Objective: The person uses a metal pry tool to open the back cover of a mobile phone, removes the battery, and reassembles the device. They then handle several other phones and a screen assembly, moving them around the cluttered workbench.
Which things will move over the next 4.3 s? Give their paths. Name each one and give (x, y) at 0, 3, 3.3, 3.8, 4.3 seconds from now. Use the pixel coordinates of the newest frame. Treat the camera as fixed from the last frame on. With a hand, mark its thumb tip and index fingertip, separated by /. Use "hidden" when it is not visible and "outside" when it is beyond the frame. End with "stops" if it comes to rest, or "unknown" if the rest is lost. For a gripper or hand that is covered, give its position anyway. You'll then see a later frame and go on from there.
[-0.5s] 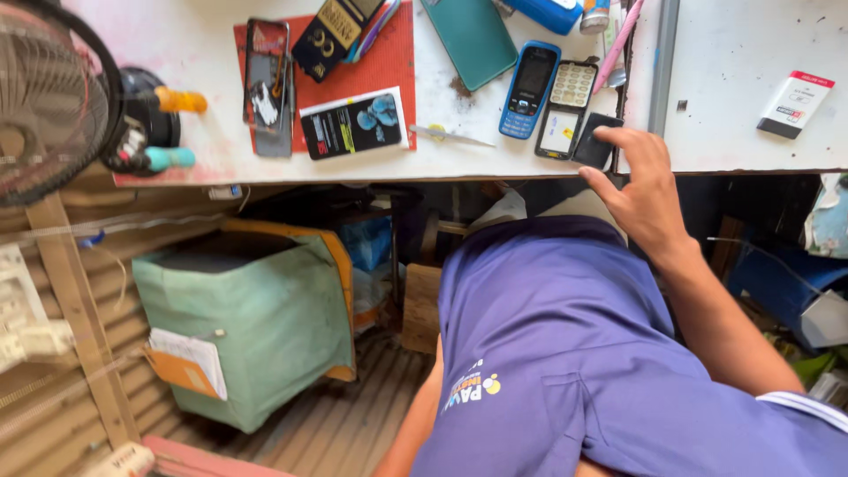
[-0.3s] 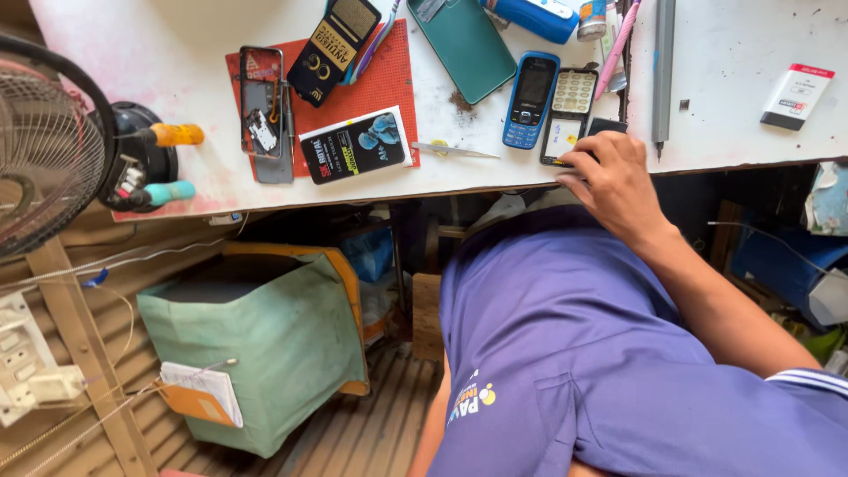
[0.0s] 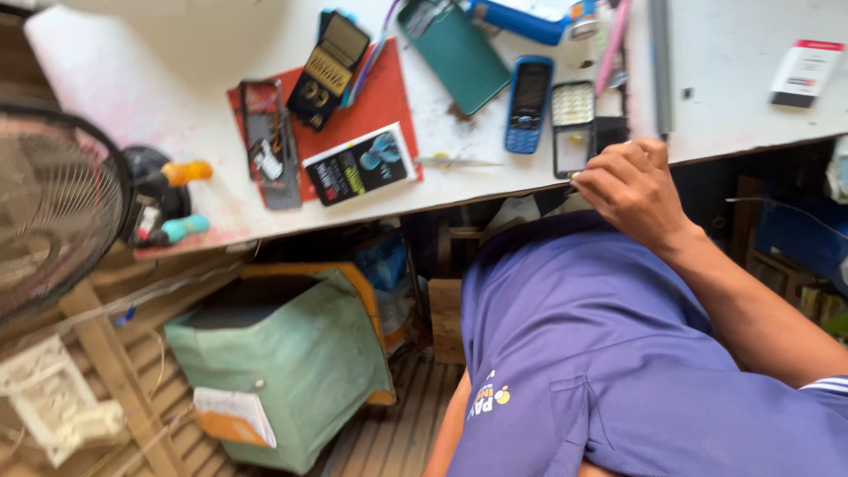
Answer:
black phone front housing with keypad: (574, 129) (776, 266) (786, 267) outside outside
left hand: (481, 344)/(474, 334) (815, 267)/(824, 260) (841, 274)/(837, 245) outside outside

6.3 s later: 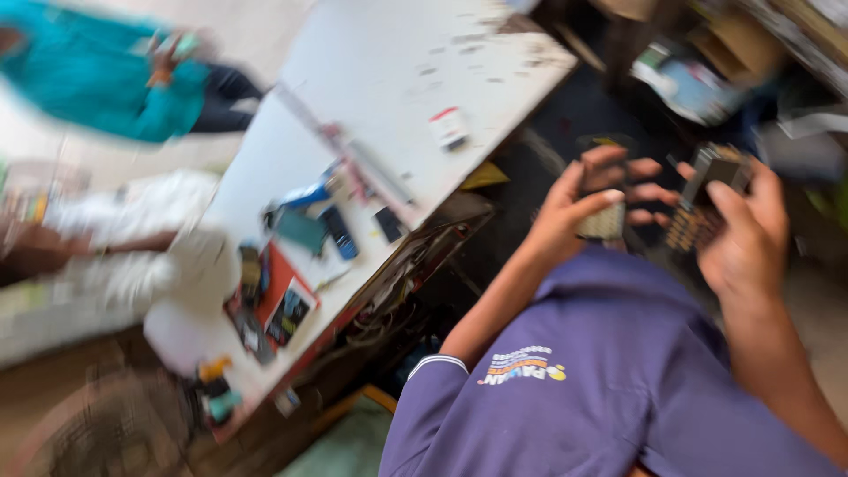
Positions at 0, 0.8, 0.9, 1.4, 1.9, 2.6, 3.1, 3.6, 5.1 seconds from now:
black phone front housing with keypad: (603, 192) (557, 233) (560, 237) (526, 222) (532, 187) (530, 221) (524, 258) (513, 286) (549, 297)
keypad phone body with exposed circuit board: (706, 199) (643, 207) (638, 213) (582, 215) (534, 191) (532, 223) (524, 258) (513, 286) (549, 297)
left hand: (614, 199)/(619, 154) (585, 255)/(539, 198) (584, 260)/(540, 205) (532, 236)/(511, 200) (556, 210)/(506, 180) (541, 251)/(506, 214) (497, 273)/(487, 260) (485, 273)/(475, 258) (535, 295)/(527, 279)
right hand: (719, 190)/(730, 161) (635, 206)/(635, 166) (632, 209)/(628, 171) (605, 197)/(579, 168) (554, 198)/(539, 160) (552, 193)/(553, 196) (549, 234)/(538, 226) (555, 291)/(541, 274) (562, 286)/(554, 272)

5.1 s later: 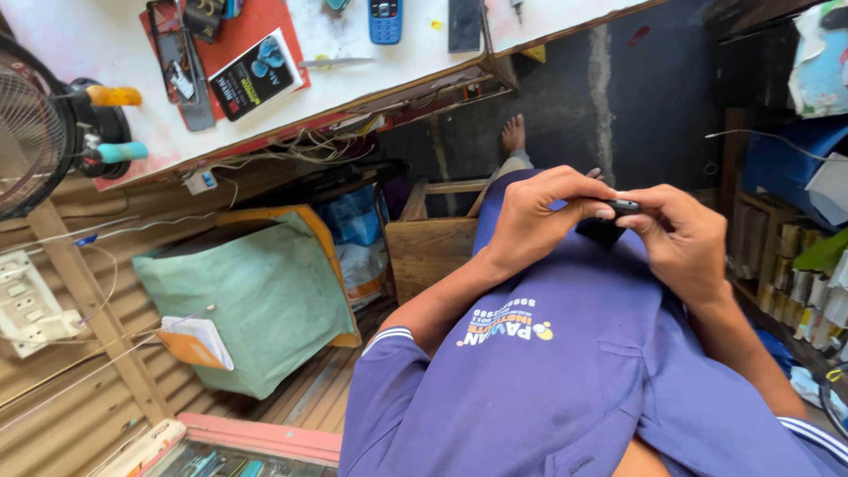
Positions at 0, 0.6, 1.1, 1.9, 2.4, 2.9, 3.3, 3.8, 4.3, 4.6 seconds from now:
black phone front housing with keypad: (610, 216) (601, 197) (626, 190) (812, 201) outside (811, 155) outside outside outside outside
keypad phone body with exposed circuit board: (610, 216) (601, 197) (626, 190) (812, 201) outside (811, 155) outside outside outside outside
left hand: (607, 208)/(612, 187) (595, 184)/(605, 168) (590, 176)/(601, 172) (844, 138)/(831, 154) outside outside outside outside outside outside
right hand: (621, 211)/(625, 193) (629, 196)/(629, 180) (627, 196)/(631, 185) (830, 216)/(810, 208) outside outside outside (842, 222)/outside outside outside

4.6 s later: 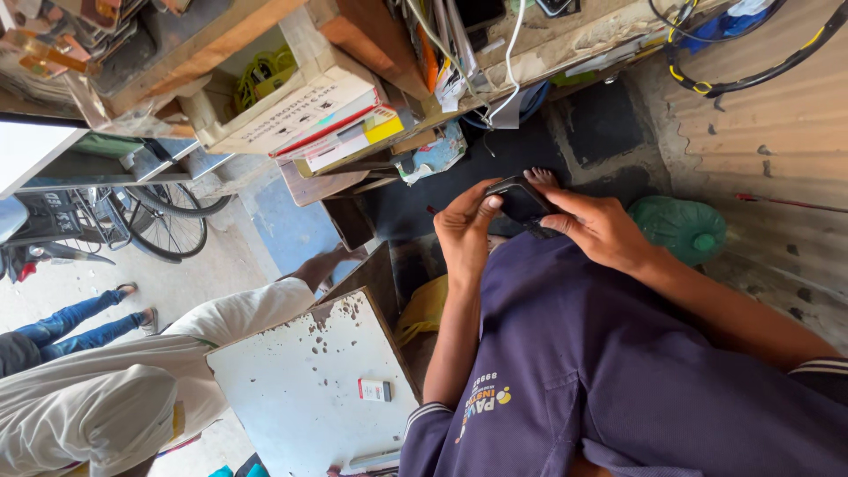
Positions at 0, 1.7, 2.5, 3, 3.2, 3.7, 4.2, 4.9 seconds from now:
left hand: (501, 195)/(497, 178) (458, 221)/(471, 212) (498, 252)/(521, 255) (507, 381)/(548, 379) (495, 434)/(538, 435) outside outside outside

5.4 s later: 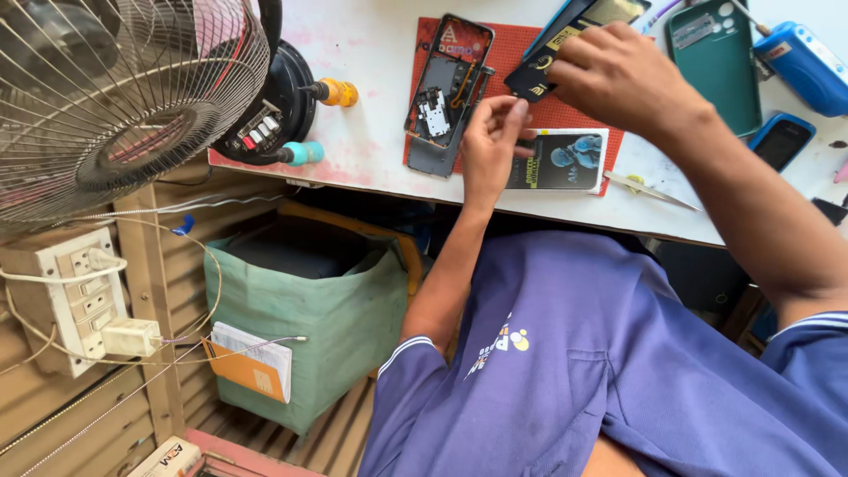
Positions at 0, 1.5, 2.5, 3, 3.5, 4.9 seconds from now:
clear black-edged glass screen protector: (572, 46) (766, 424) outside outside (691, 232) (429, 158)
black and gold protector backing sheet: (567, 50) (741, 400) outside hidden hidden hidden
left hand: (518, 107)/(519, 102) (747, 361)/(733, 368) outside (840, 312)/(832, 303) (523, 146)/(521, 138) (407, 190)/(388, 128)
right hand: (561, 90)/(559, 76) (719, 398)/(789, 423) outside (810, 413)/outside (666, 262)/(731, 214) (508, 199)/(549, 152)

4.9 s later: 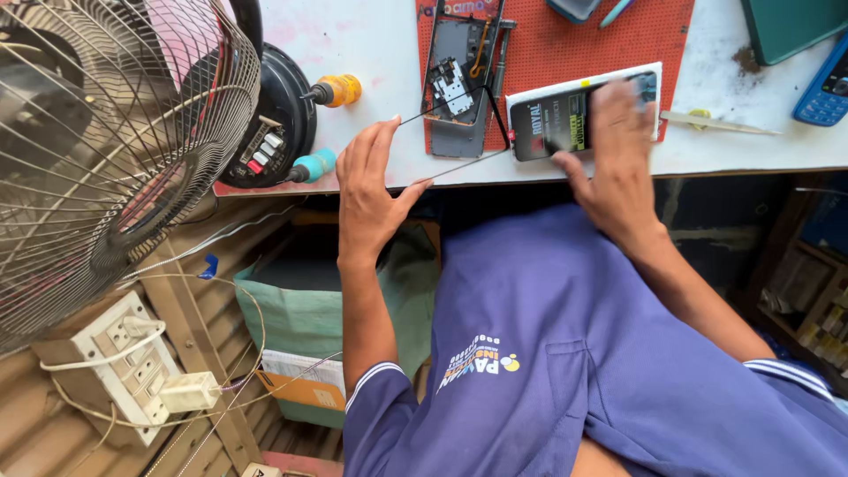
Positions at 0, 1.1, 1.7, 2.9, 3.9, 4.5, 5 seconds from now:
clear black-edged glass screen protector: (448, 140) (448, 126) (434, 133) (430, 145) (460, 146) (477, 137) (485, 134)
left hand: (429, 182)/(395, 117) (431, 171)/(397, 103) (419, 176)/(384, 111) (410, 179)/(385, 117) (435, 180)/(422, 113) (451, 178)/(439, 109) (458, 178)/(449, 108)
right hand: (543, 166)/(583, 101) (525, 172)/(563, 108) (488, 250)/(474, 206) (506, 138)/(524, 134) (528, 130)/(539, 129) (557, 128)/(569, 123) (575, 130)/(587, 127)

